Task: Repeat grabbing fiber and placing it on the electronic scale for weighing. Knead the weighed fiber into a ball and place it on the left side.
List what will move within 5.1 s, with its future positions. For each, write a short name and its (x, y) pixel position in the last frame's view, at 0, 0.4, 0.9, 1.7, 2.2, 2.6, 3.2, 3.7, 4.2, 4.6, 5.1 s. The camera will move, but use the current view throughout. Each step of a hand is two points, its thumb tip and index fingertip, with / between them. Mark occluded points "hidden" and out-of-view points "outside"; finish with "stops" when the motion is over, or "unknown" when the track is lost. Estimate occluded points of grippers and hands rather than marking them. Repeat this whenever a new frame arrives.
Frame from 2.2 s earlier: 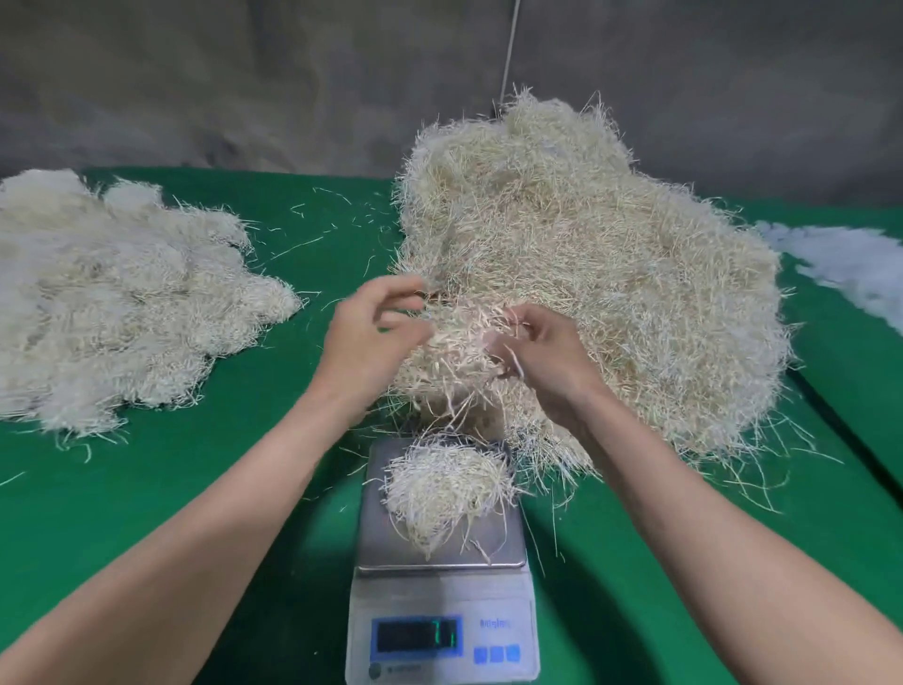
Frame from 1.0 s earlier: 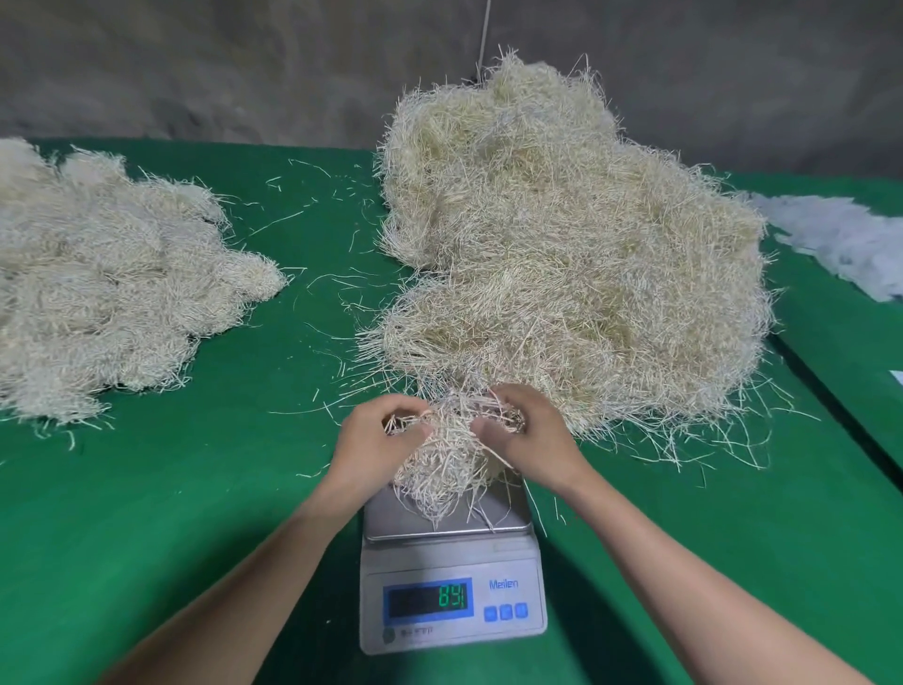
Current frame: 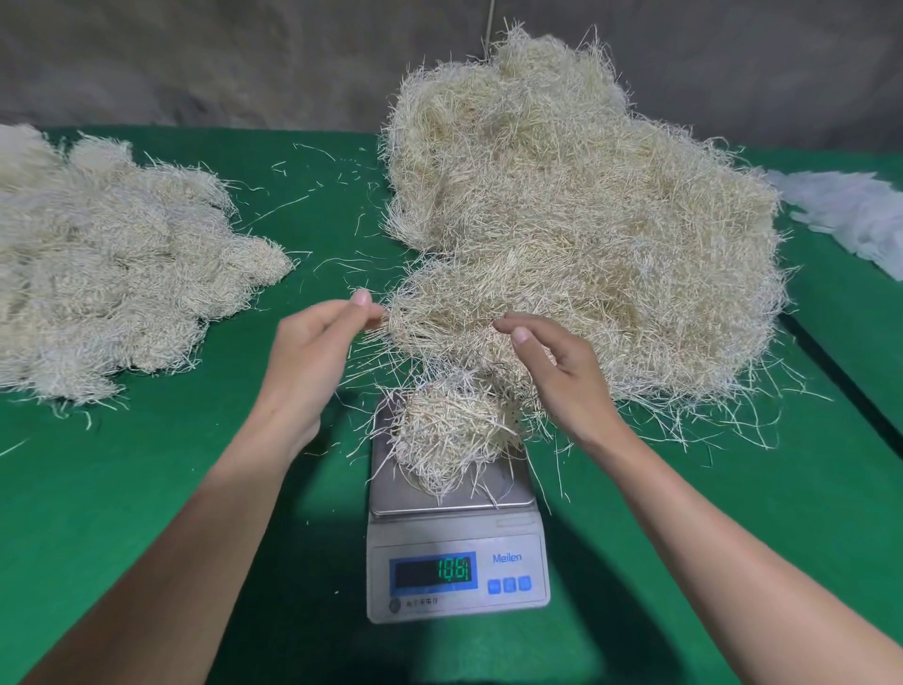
small tuft of pale fiber: hidden hidden hidden hidden (635, 198) (629, 157) (604, 154) (575, 186) (583, 218) (575, 215) (569, 169)
left hand: (363, 292)/(384, 310) (360, 300)/(378, 314) (378, 311)/(392, 324) (528, 218)/(534, 225) (655, 239)/(630, 195) (630, 122)/(637, 115) (615, 124)/(616, 123) (581, 154)/(577, 157) (561, 242)/(551, 222) (530, 191)/(490, 187) (594, 121)/(607, 132)
right hand: (510, 329)/(492, 316) (516, 324)/(496, 316) (517, 330)/(499, 328) (604, 266)/(624, 207) (632, 169)/(633, 148) (631, 174)/(638, 160) (618, 164)/(629, 131) (632, 183)/(633, 161) (588, 239)/(588, 231) (632, 249)/(635, 238) (560, 212)/(560, 220)

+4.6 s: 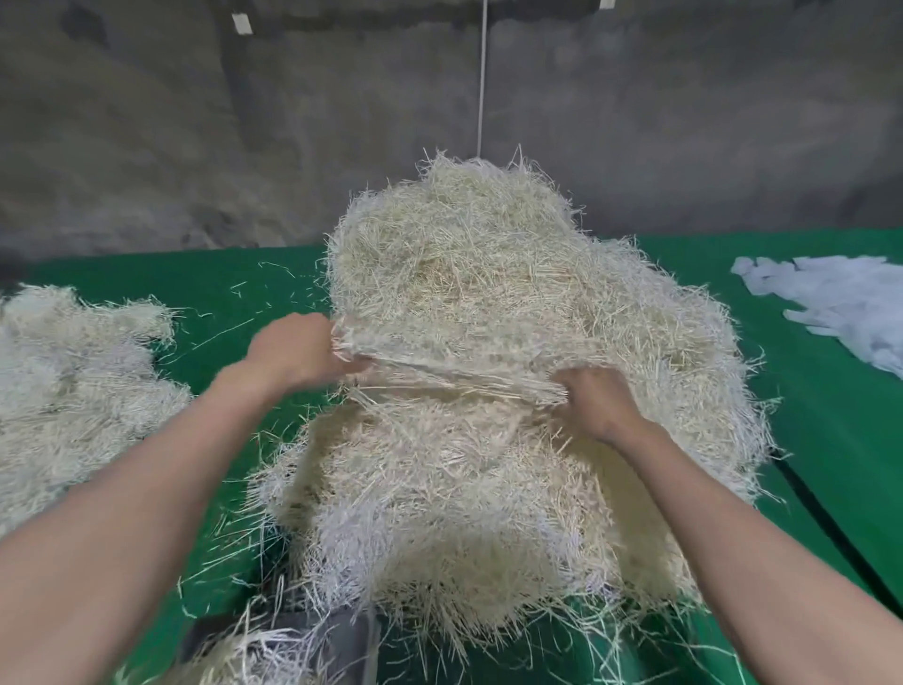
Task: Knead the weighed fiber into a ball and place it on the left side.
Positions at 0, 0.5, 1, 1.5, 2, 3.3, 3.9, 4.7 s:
small tuft of pale fiber: (449, 374) (391, 349) (313, 324) (293, 305) (278, 302) (148, 634) (171, 631) hidden
left hand: (383, 356)/(325, 358) (403, 299)/(419, 312) (343, 287)/(347, 293) (298, 271)/(316, 277) (279, 252)/(293, 264) (149, 598)/(103, 642) (170, 620)/(176, 618) (162, 608)/(191, 569)
right hand: (534, 406)/(541, 389) (404, 388)/(395, 404) (485, 403)/(474, 379) (509, 439)/(491, 404) (376, 262)/(389, 231) outside outside (210, 669)/(215, 601)

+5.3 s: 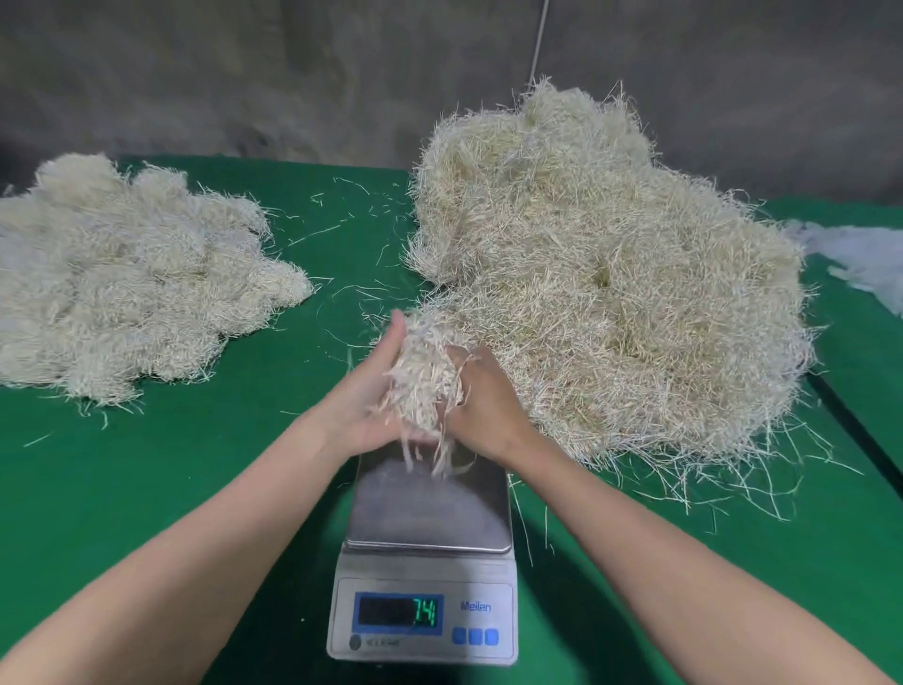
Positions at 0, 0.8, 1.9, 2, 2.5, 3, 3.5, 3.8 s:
pale fiber ball: (423, 384) (443, 324) (462, 353) (464, 355) (476, 350) (446, 313) (486, 340) (471, 349)
left hand: (419, 318)/(464, 353) (448, 315)/(457, 302) (444, 328)/(463, 330) (442, 304)/(441, 314) (479, 295)/(441, 305) (420, 279)/(443, 284) (482, 266)/(502, 287) (464, 265)/(468, 291)
right hand: (432, 404)/(432, 348) (419, 296)/(414, 249) (473, 288)/(458, 299) (478, 276)/(479, 272) (505, 258)/(506, 270) (456, 304)/(458, 312) (513, 257)/(504, 298) (506, 272)/(503, 279)

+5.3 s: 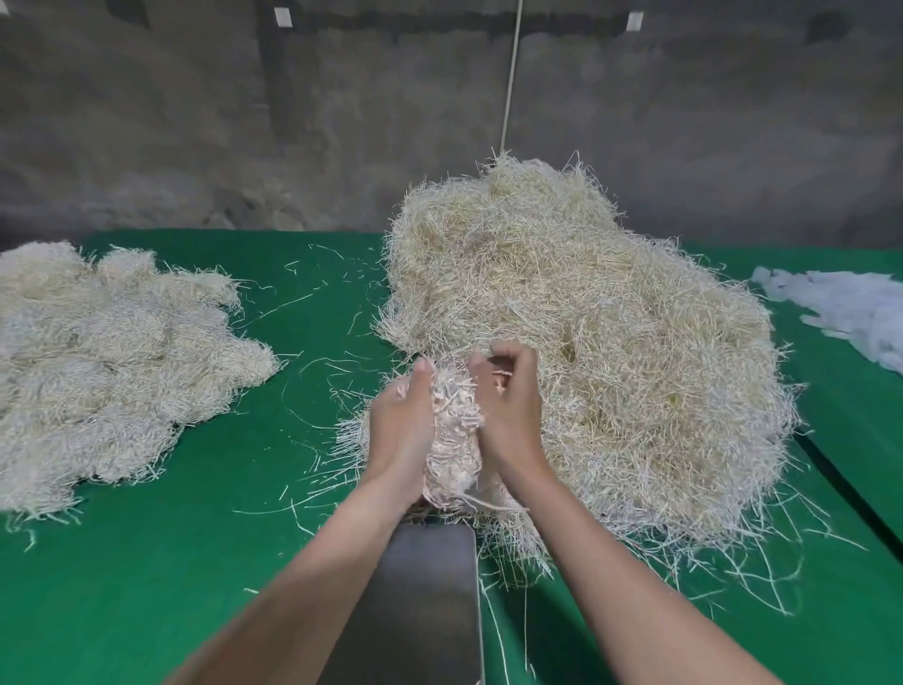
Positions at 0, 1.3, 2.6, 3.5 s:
pale fiber ball: (453, 431) (440, 458) (473, 468) (471, 463)
left hand: (418, 356)/(418, 368) (431, 403)/(440, 424) (451, 416)/(454, 423) (445, 402)/(458, 417)
right hand: (477, 344)/(482, 343) (456, 402)/(447, 422) (499, 397)/(486, 410) (479, 396)/(470, 422)

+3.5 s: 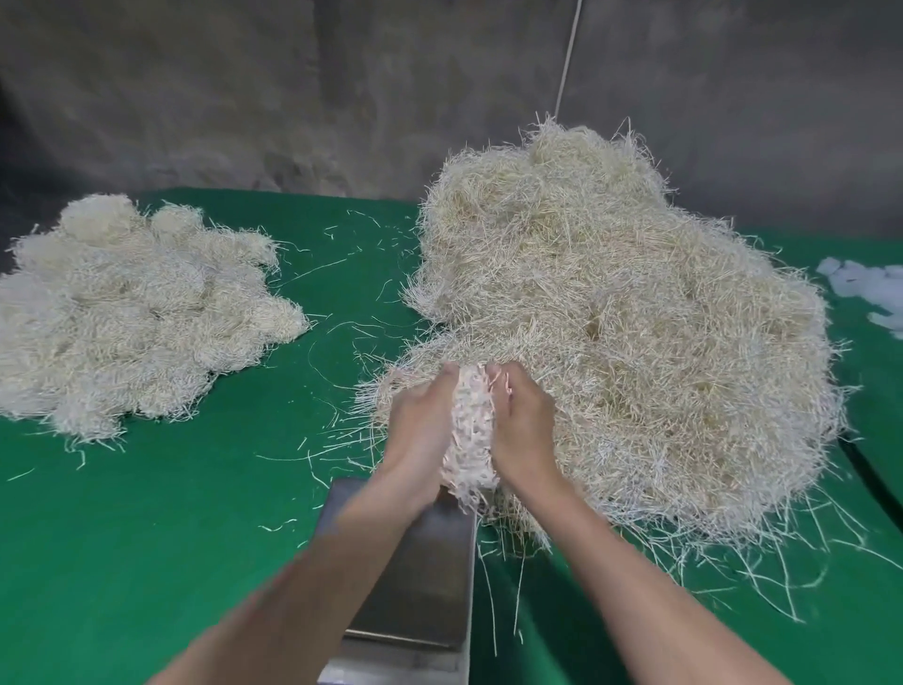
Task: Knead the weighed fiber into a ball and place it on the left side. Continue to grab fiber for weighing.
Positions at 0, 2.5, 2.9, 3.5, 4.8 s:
pale fiber ball: (471, 431) hidden hidden (285, 285) (285, 285)

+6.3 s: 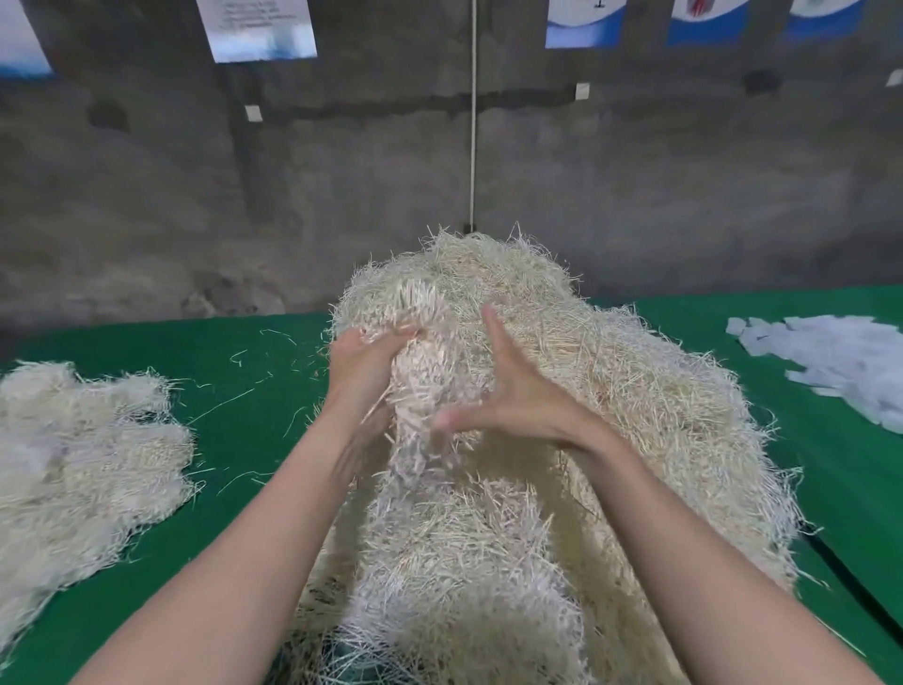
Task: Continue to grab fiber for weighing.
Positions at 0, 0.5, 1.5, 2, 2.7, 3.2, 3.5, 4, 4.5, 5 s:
loose bunch of pale fiber: (420, 367) (470, 386) (425, 350) (416, 369) (453, 357) (463, 432) (332, 466) outside outside outside
left hand: (420, 324)/(366, 316) (517, 444)/(465, 402) (420, 305)/(428, 320) (440, 380)/(423, 379) (425, 384)/(425, 376) (306, 353)/(301, 342) (199, 432)/(326, 443) (163, 600)/(176, 637) outside outside
right hand: (425, 425)/(476, 302) (482, 416)/(472, 380) (458, 437)/(488, 341) (464, 431)/(464, 399) (469, 286)/(471, 263) (475, 371)/(529, 390) (381, 395)/(407, 422) outside/(252, 573) outside/(359, 650) outside

